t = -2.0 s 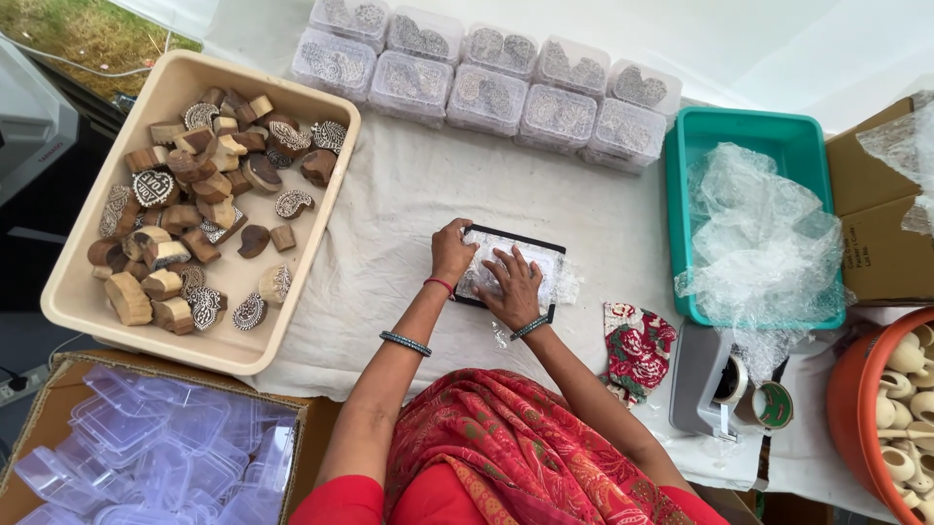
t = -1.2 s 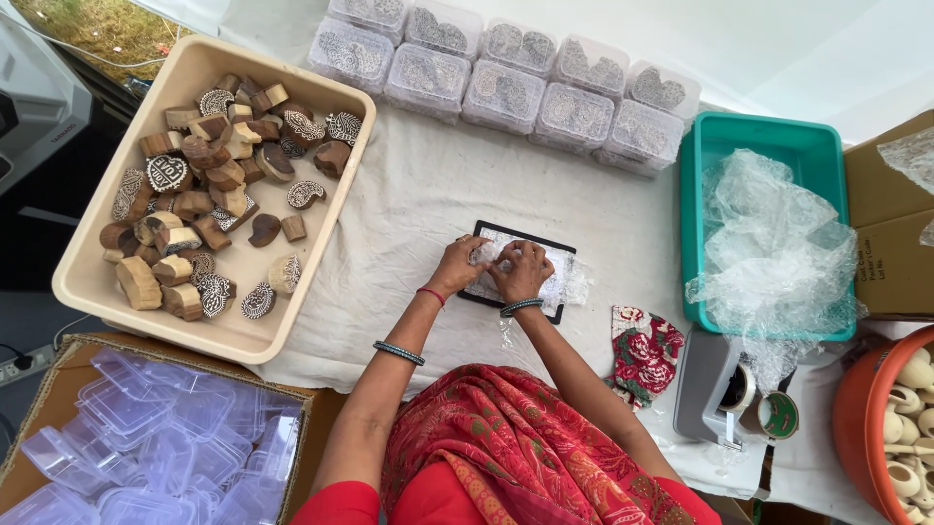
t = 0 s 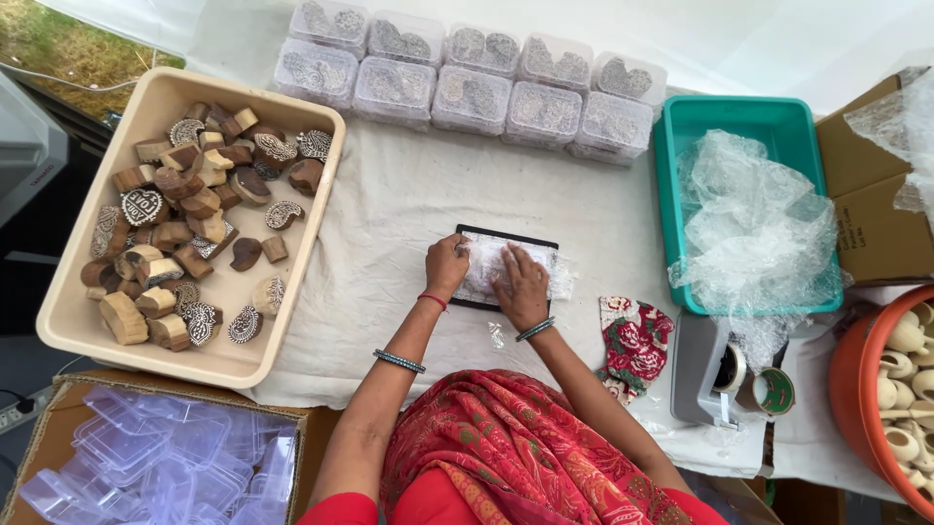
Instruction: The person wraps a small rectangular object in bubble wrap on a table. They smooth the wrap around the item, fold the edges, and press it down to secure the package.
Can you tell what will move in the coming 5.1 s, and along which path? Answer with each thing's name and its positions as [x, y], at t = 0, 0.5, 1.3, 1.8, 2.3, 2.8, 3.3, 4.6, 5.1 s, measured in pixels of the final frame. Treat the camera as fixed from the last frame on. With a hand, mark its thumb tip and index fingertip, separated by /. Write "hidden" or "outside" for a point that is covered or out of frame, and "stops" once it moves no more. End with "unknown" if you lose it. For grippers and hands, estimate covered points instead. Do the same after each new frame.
bubble-wrapped small plastic box: [505, 267] [508, 266] [502, 267] [505, 266] [509, 263] [510, 266] [511, 267] [529, 263] [530, 261]
strip of clear tape: hidden hidden hidden hidden hidden hidden hidden [723, 399] [732, 420]
left hand: [466, 248]/[468, 240] [491, 248]/[490, 243] [468, 272]/[470, 254] [496, 271]/[495, 240] [484, 269]/[500, 241] [494, 275]/[504, 247] [495, 270]/[500, 248] [506, 267]/[512, 245] [507, 264]/[513, 243]
right hand: [492, 278]/[504, 246] [495, 282]/[505, 255] [507, 258]/[515, 256] [517, 263]/[508, 239] [563, 269]/[566, 256] [504, 290]/[503, 259] [506, 288]/[506, 260] [728, 404]/[726, 406] [732, 430]/[730, 433]

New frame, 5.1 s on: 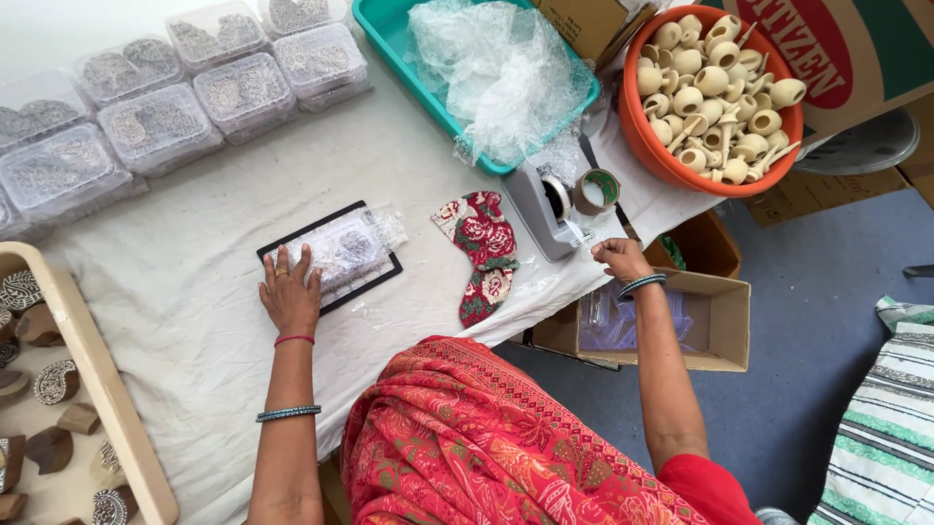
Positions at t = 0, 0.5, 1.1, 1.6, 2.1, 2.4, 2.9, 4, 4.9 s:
bubble-wrapped small plastic box: [339, 251] [343, 250] [323, 265] [326, 262] [326, 258] [333, 255] [334, 253] stops
strip of clear tape: [588, 244] [593, 233] [336, 255] [335, 258] hidden hidden hidden hidden hidden
left hand: [319, 270]/[309, 247] [325, 268]/[312, 244] [319, 276]/[305, 250] [317, 276]/[306, 250] [320, 271]/[309, 246] [321, 273]/[307, 247] [373, 262]/[353, 229] [381, 254]/[361, 215] [381, 251]/[362, 214]
right hand: [592, 251]/[593, 254] [604, 247]/[607, 243] [331, 251]/[344, 245] [331, 256]/[346, 242] [344, 256]/[333, 225] [376, 262]/[368, 235] [370, 220]/[352, 197] [390, 240]/[400, 219] [388, 230]/[377, 212]

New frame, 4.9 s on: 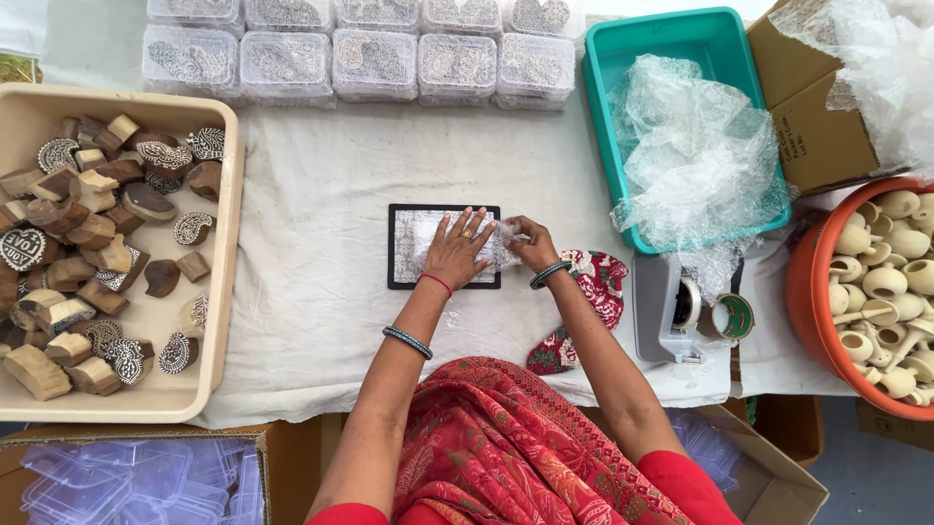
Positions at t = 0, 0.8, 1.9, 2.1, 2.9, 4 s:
left hand: [493, 262]/[496, 222] [492, 264]/[495, 223] [497, 255]/[491, 222] [494, 251]/[490, 223] [485, 278]/[483, 245] [477, 282]/[487, 241]
right hand: [503, 244]/[502, 223] [500, 256]/[522, 212] [505, 244]/[501, 216] [509, 243]/[500, 231] [503, 250]/[511, 229] [488, 281]/[479, 246]

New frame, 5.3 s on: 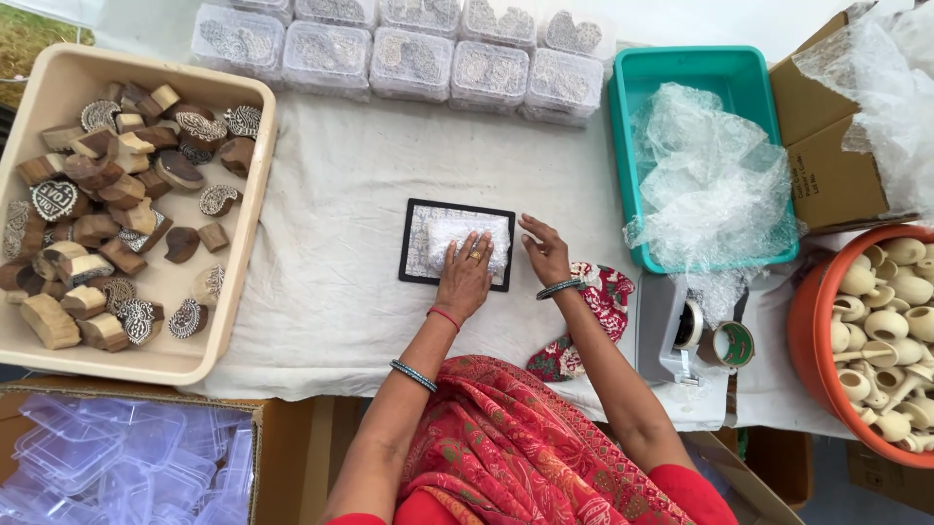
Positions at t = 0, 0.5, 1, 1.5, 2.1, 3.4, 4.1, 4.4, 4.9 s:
strip of clear tape: hidden hidden hidden hidden hidden [693, 383] [704, 400] [624, 317] [493, 244]
left hand: [490, 274]/[490, 241] [490, 272]/[484, 234] [488, 293]/[486, 256] [485, 285]/[490, 252] [482, 278]/[491, 249] [492, 289]/[504, 254] stops
right hand: [517, 241]/[513, 223] [499, 250]/[496, 228] [496, 251]/[494, 227] [498, 255]/[495, 231] [619, 322]/[615, 312] [699, 386]/[698, 394] [702, 402]/[716, 406] [627, 319]/[634, 326] [493, 239]/[503, 238]

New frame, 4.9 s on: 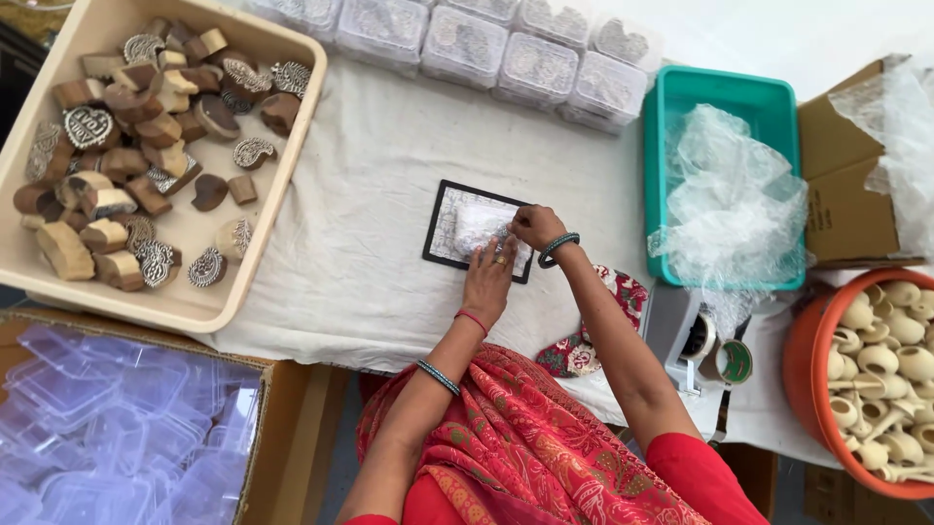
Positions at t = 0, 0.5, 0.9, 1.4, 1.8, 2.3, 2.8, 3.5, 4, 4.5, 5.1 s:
left hand: [498, 278]/[513, 244] [499, 278]/[513, 245] [496, 277]/[513, 243] [504, 280]/[513, 244] [459, 219]/[445, 210] [459, 244]/[457, 242] [466, 244]/[454, 229] [459, 251]/[449, 240] [464, 254]/[454, 246] [459, 246]/[450, 233] [458, 248]/[451, 248]
right hand: [508, 225]/[518, 226] [510, 229]/[521, 229] [513, 234]/[544, 231] [543, 220]/[546, 219] [521, 228]/[533, 222] [534, 275]/[527, 251] [519, 253]/[529, 247] [515, 252]/[525, 251] [516, 256]/[527, 258] [517, 261]/[523, 262] [516, 264]/[524, 258]

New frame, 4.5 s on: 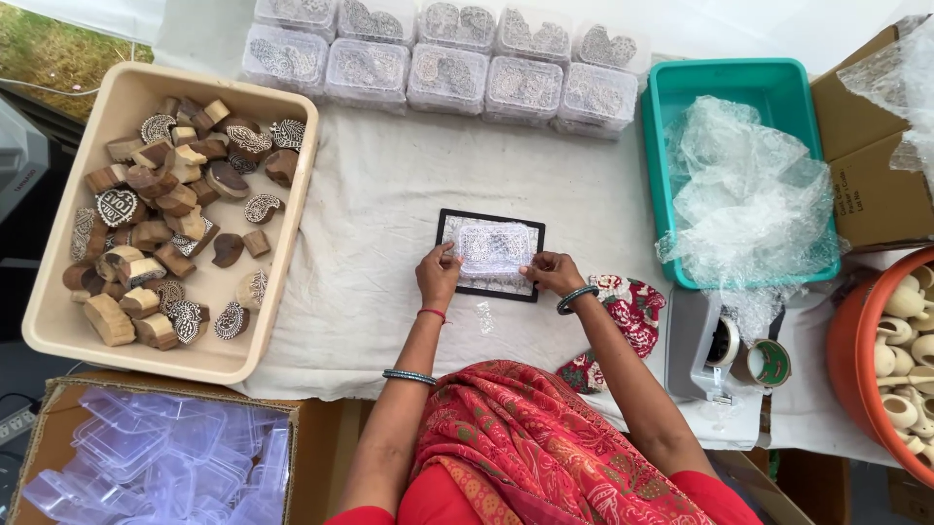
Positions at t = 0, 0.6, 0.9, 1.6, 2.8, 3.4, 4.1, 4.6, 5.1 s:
left hand: [461, 257]/[452, 246] [460, 260]/[454, 260] [461, 259]/[455, 263] [462, 253]/[453, 257] [464, 242]/[453, 240] [479, 269]/[451, 237] [477, 272]/[452, 234] [476, 265]/[453, 237] [471, 273]/[456, 243]
right hand: [520, 267]/[529, 267] [520, 270]/[528, 263] [507, 257]/[529, 243] [506, 254]/[529, 240] [502, 258]/[530, 249] [500, 254]/[526, 244] [501, 249]/[525, 244] [499, 268]/[529, 246] [504, 275]/[531, 257]

